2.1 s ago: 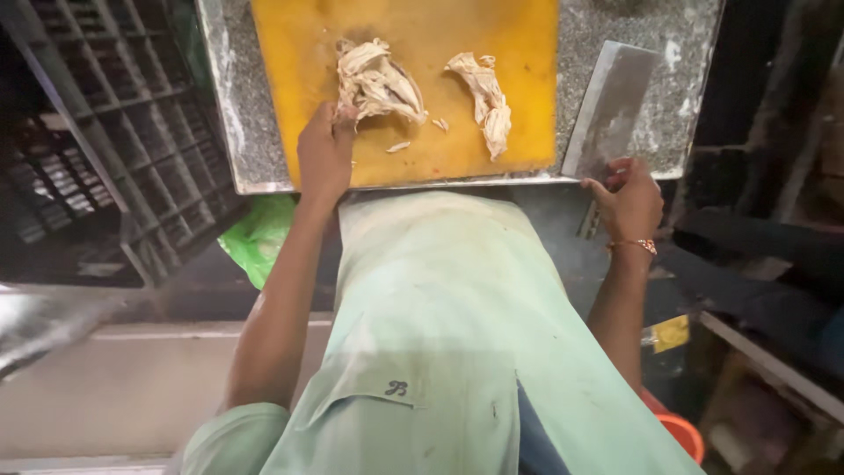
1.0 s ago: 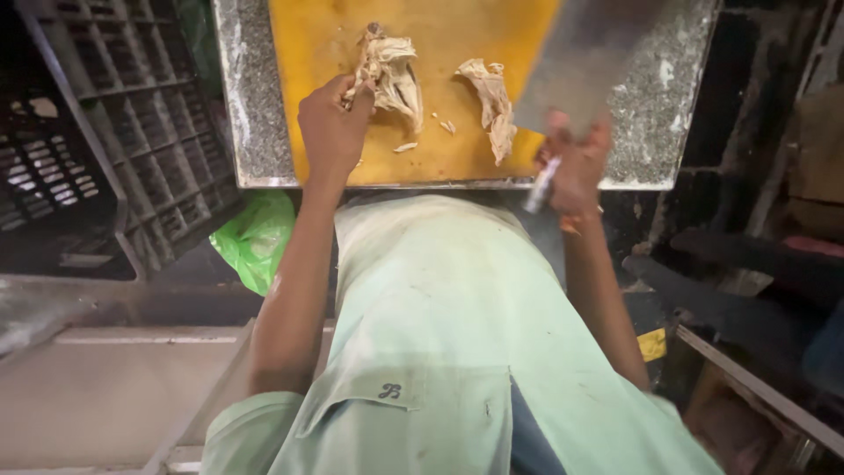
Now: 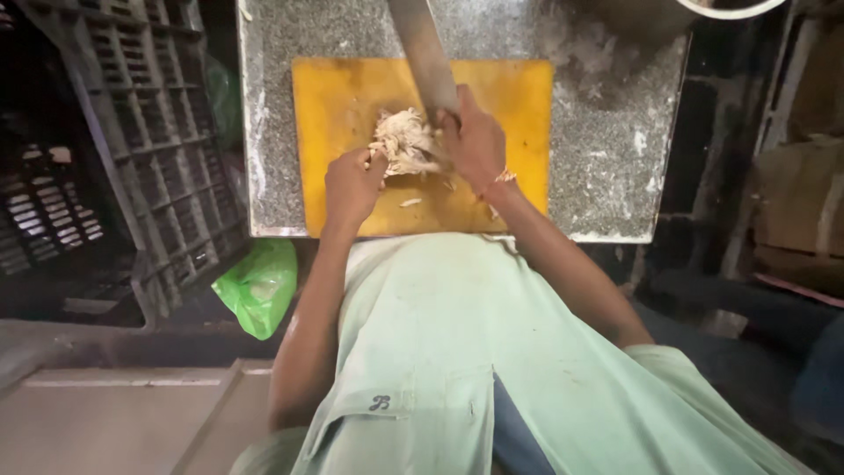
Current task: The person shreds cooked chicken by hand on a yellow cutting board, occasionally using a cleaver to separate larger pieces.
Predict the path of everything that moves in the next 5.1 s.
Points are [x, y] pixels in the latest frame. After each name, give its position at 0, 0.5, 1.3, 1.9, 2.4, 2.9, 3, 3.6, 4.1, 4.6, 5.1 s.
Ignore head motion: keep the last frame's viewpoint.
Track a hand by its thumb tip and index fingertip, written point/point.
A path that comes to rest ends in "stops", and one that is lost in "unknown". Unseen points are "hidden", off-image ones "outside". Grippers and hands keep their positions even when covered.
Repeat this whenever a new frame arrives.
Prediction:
steel cleaver: [426, 63] [414, 102] [427, 119] [376, 117] [341, 140] [402, 123] [394, 123] [415, 115] [416, 123] [410, 116] [454, 133]
large bone-in chicken piece: [404, 141] [403, 144] [401, 146] [392, 159] [396, 161] [399, 152] [402, 157] [400, 153] [404, 153] [401, 159] [396, 166]
left hand: [384, 152]/[380, 167] [396, 149]/[393, 162] [377, 166]/[379, 178] [374, 169]/[367, 176] [372, 138]/[366, 149] [385, 137]/[372, 141] [387, 135]/[371, 142] [385, 140]/[374, 146] [387, 140]/[378, 149] [395, 149]/[379, 151] [374, 171]/[366, 177]
right hand: [442, 112]/[458, 88] [422, 126]/[432, 107] [445, 120]/[451, 103] [420, 127]/[425, 110] [394, 141]/[400, 118] [430, 130]/[440, 102] [420, 134]/[430, 112] [427, 126]/[438, 104] [429, 125]/[438, 98] [424, 122]/[437, 90] [464, 127]/[476, 114]

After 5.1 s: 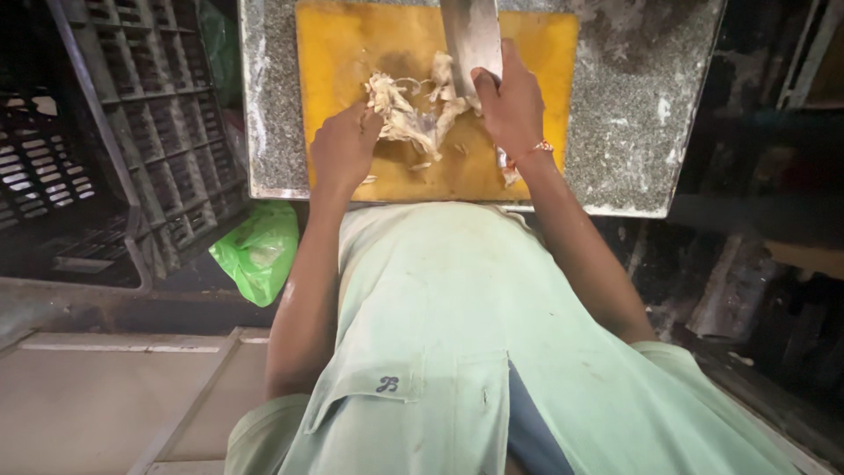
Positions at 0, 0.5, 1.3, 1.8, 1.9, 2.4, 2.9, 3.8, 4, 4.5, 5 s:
steel cleaver: [473, 46] [582, 100] [555, 121] [561, 94] stops
large bone-in chicken piece: [401, 113] [351, 123] [368, 114] [325, 111] [309, 109] [337, 104] [348, 83] [334, 95] [332, 94] [363, 102] [451, 79]
thin strip of chicken skin: hidden hidden hidden hidden hidden hidden [442, 124] [516, 105] [517, 102] [557, 107] hidden
left hand: [377, 117]/[368, 124] [320, 130]/[315, 133] [331, 133]/[332, 123] [290, 138]/[298, 133] [277, 144]/[285, 136] [304, 133]/[311, 129] [318, 114]/[327, 119] [306, 117]/[312, 125] [304, 119]/[311, 125] [331, 124]/[339, 127] [421, 102]/[424, 104]
right hand: [476, 71]/[491, 57] [576, 133]/[581, 124] [552, 140]/[583, 144] [418, 155]/[407, 137] [426, 167]/[423, 153] [399, 171]/[402, 152] [469, 135]/[470, 139] [523, 127]/[518, 93] [523, 122]/[519, 98] [580, 106]/[573, 91] [655, 13]/outside

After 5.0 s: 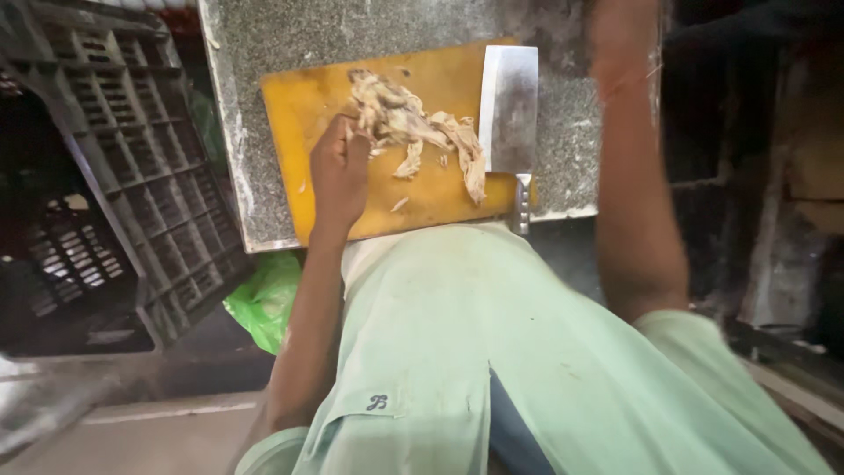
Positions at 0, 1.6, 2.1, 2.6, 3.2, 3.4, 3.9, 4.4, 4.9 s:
small boneless chicken chunk: hidden hidden hidden hidden hidden hidden hidden [503, 42] [407, 190]
left hand: [363, 137]/[367, 138] [418, 21]/[414, 18] [425, 14]/[420, 13] [422, 18]/[420, 13] [425, 19]/[420, 17] [423, 22]/[418, 19] [379, 81]/[373, 75] [345, 171]/[338, 161] [400, 200]/[392, 175]

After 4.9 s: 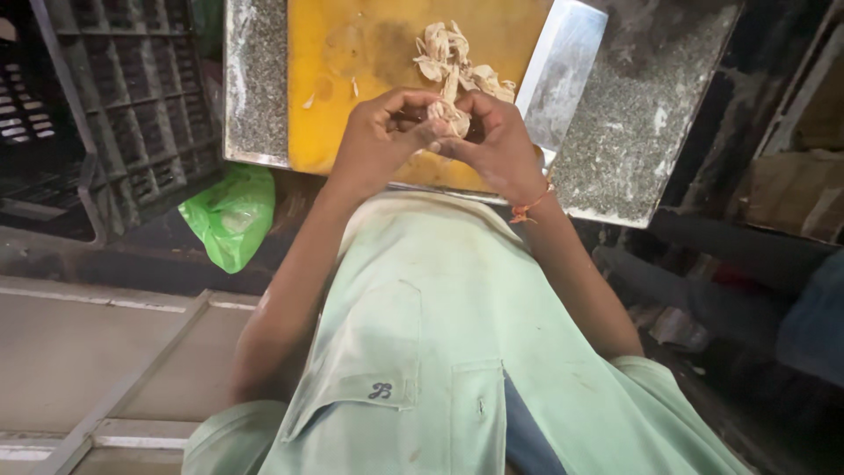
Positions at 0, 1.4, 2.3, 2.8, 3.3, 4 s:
long strip of chicken meat: [489, 83] [489, 83] [489, 83] [490, 111] [459, 102] [444, 115]
small boneless chicken chunk: [447, 119] [429, 101] [416, 116] stops
left hand: [439, 125]/[439, 98] [413, 94]/[428, 76] [388, 132]/[389, 113] [367, 150]/[357, 122] [395, 141]/[388, 125] [396, 109]/[391, 96]
right hand: [436, 136]/[446, 124] [449, 116]/[440, 82] [477, 129]/[476, 105] [459, 170]/[455, 145] [444, 121]/[459, 87] [463, 118]/[483, 96]

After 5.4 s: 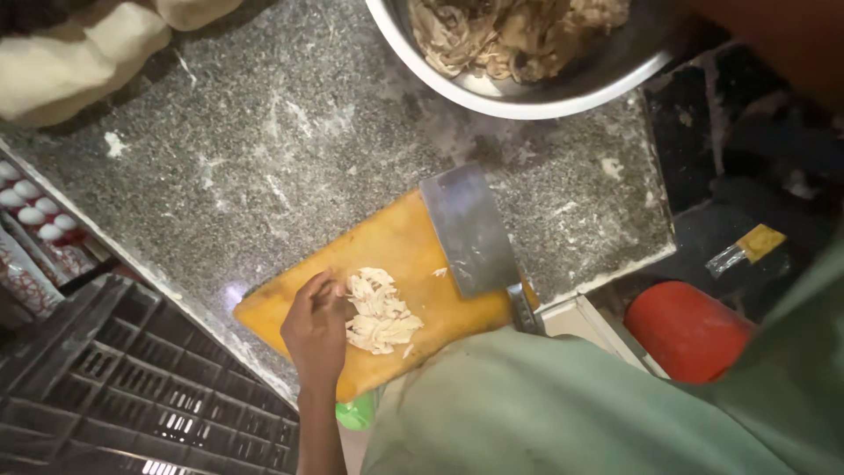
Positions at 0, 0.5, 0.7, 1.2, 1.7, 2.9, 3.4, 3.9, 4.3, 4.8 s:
chicken chunk with skin: hidden hidden hidden [426, 282] outside outside outside [363, 453] [385, 403] [374, 393]
left hand: [337, 290]/[323, 276] [340, 295]/[327, 279] [344, 298]/[329, 282] [346, 376]/[339, 355] outside/[292, 455] outside outside outside/[276, 472] [272, 454]/[280, 438] [271, 459]/[278, 441]
right hand: [491, 45]/[493, 15] [490, 60]/[489, 29] [488, 70]/[485, 39] [423, 300]/[421, 264] outside outside outside/[297, 455] [366, 470]/[334, 426] [378, 421]/[380, 392] [409, 396]/[404, 389]

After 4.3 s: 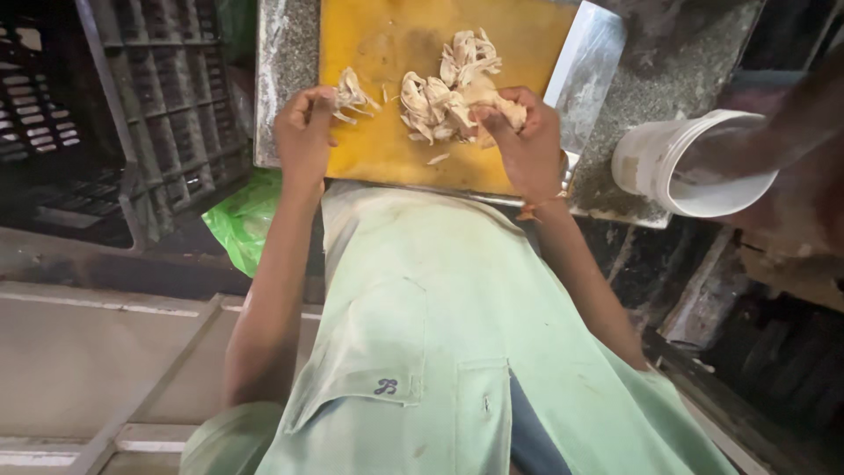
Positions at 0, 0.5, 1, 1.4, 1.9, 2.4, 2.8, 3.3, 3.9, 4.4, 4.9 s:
chicken chunk with skin: [496, 106] [490, 94] [504, 95] [492, 67] [507, 98] [511, 83] [512, 114] [516, 116] [519, 113] [542, 121] [497, 134]
left hand: [329, 92]/[337, 94] [327, 92]/[334, 94] [322, 92]/[330, 91] [324, 88]/[333, 88] [324, 85]/[334, 83] [324, 87]/[334, 86] [334, 93]/[341, 93] [337, 90]/[346, 91] [346, 90]/[353, 91] [343, 83]/[352, 83] [348, 79]/[358, 77]
right hand: [484, 111]/[494, 98] [516, 119]/[524, 103] [495, 118]/[514, 97] [509, 89]/[518, 89] [516, 90]/[527, 85] [521, 86]/[529, 85] [520, 104]/[522, 106] [521, 123]/[525, 100] [527, 111]/[527, 97] [583, 86]/[571, 89] [548, 86]/[526, 83]

